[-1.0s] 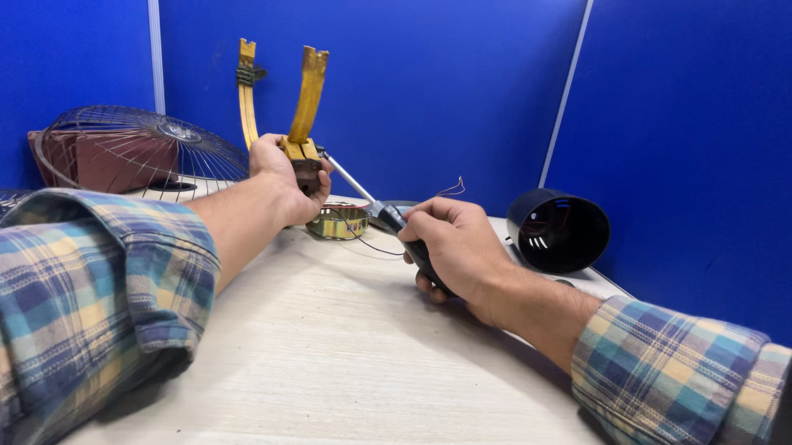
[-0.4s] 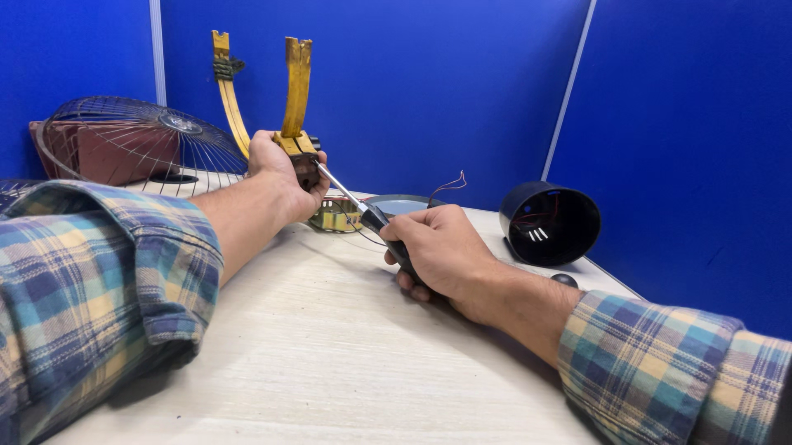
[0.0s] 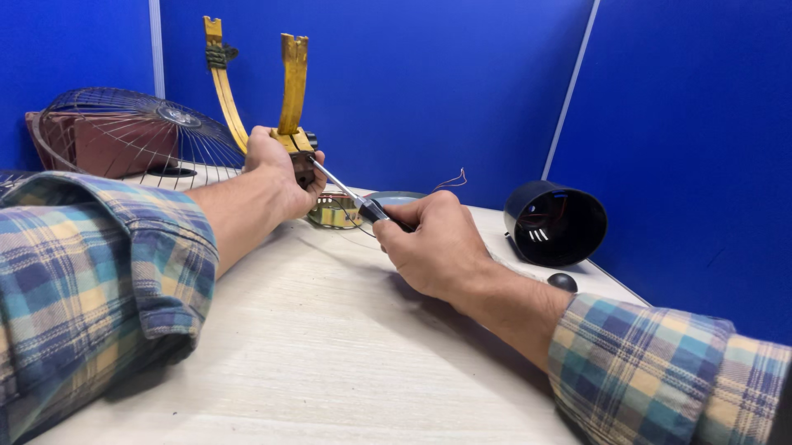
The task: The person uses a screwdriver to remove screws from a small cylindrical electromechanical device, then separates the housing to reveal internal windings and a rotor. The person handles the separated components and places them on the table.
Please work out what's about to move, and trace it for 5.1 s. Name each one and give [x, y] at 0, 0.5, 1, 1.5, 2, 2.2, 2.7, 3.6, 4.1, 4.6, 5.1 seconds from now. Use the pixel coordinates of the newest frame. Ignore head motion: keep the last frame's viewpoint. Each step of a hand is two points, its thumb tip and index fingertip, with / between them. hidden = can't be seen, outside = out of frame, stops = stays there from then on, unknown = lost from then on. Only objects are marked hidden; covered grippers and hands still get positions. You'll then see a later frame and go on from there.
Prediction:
yellow forked metal bracket with dark base: [288, 140] [290, 141] [283, 141] [286, 142] [283, 140] [279, 140] [288, 139] [267, 139] [274, 142] [276, 142] [282, 142]
black-handled screwdriver: [371, 211] [372, 210] [368, 208] [376, 202] [365, 200] [366, 204] [384, 183] [353, 203] [363, 202] stops
left hand: [272, 135]/[304, 143] [274, 136]/[304, 143] [267, 137]/[298, 142] [268, 137]/[297, 142] [265, 138]/[293, 140] [266, 140]/[293, 139] [269, 134]/[296, 137] [254, 137]/[283, 142] [260, 137]/[289, 144] [262, 137]/[289, 144] [263, 135]/[296, 144]
right hand: [380, 227]/[380, 237] [397, 213]/[370, 230] [405, 205]/[380, 226] [420, 194]/[393, 207] [379, 183]/[372, 199] [417, 200]/[377, 227] [436, 169]/[390, 199] [363, 213]/[348, 217] [401, 195]/[369, 219] [386, 191]/[365, 198] [394, 181]/[382, 189]

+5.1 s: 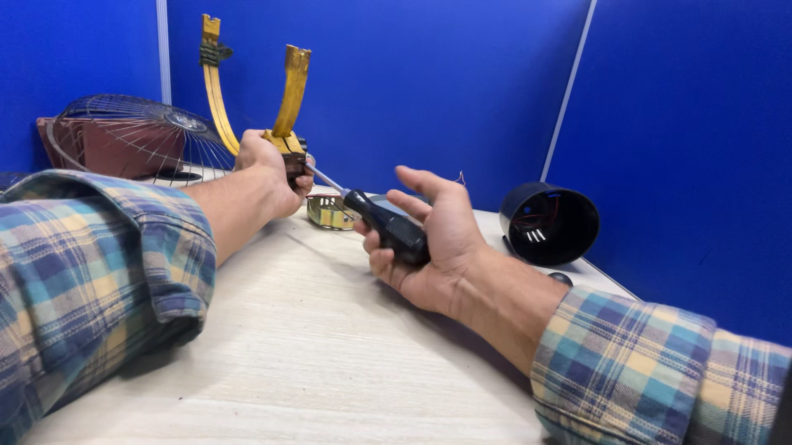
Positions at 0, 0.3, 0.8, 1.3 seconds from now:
right hand: [392, 181]/[380, 189] [363, 187]/[340, 211] [365, 216]/[354, 223] [353, 216]/[341, 188]

